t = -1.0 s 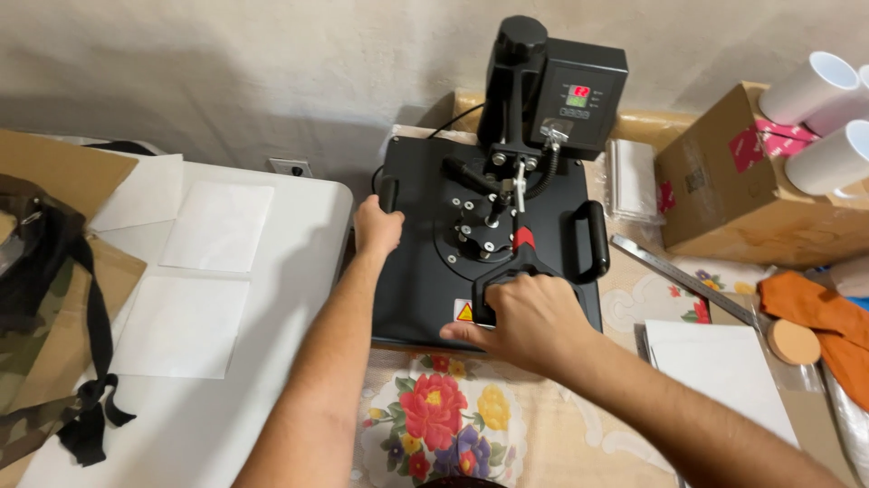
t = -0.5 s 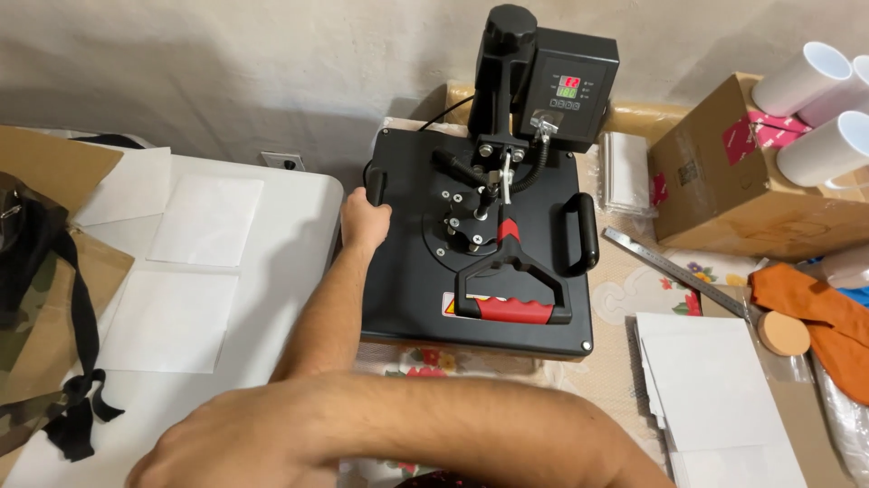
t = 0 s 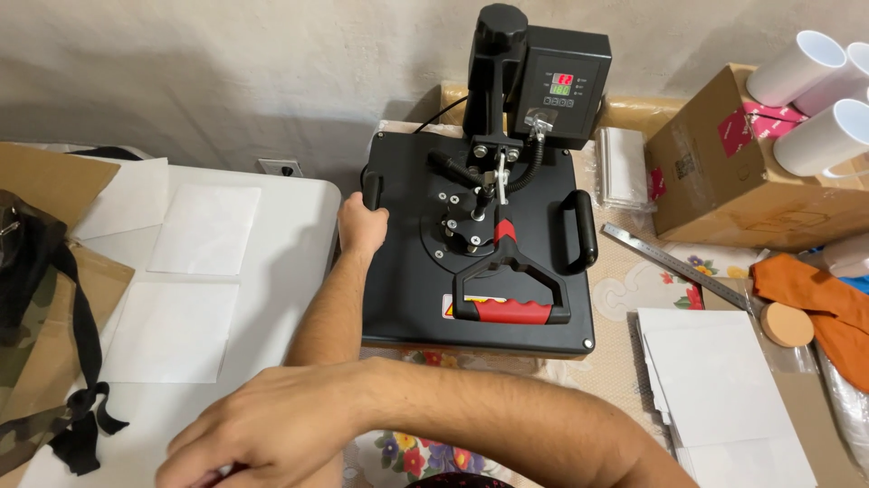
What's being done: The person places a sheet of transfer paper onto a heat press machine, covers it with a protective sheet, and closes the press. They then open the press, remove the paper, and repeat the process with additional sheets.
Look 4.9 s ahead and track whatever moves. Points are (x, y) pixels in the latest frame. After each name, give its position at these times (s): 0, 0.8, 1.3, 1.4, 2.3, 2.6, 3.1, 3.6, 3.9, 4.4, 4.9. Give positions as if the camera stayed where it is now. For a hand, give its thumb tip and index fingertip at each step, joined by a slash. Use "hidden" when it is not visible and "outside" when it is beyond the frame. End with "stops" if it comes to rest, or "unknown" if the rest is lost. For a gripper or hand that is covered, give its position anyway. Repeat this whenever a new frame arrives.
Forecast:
right hand: outside (418, 278)/(458, 283) (444, 296)/(497, 326) (438, 312)/(497, 326) stops

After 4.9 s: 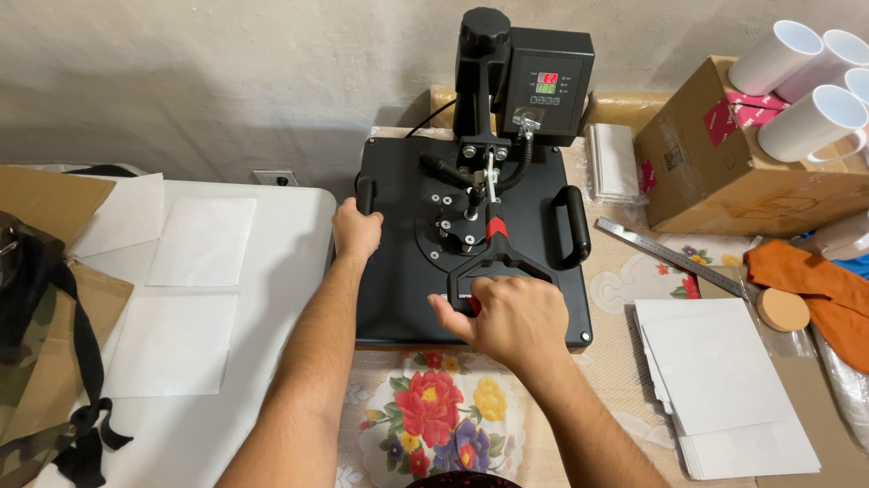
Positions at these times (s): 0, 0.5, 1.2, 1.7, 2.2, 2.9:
right hand: (437, 307)/(489, 322) (436, 307)/(489, 323) (433, 314)/(490, 322) (436, 309)/(488, 320) (438, 306)/(487, 317) (442, 311)/(469, 287)

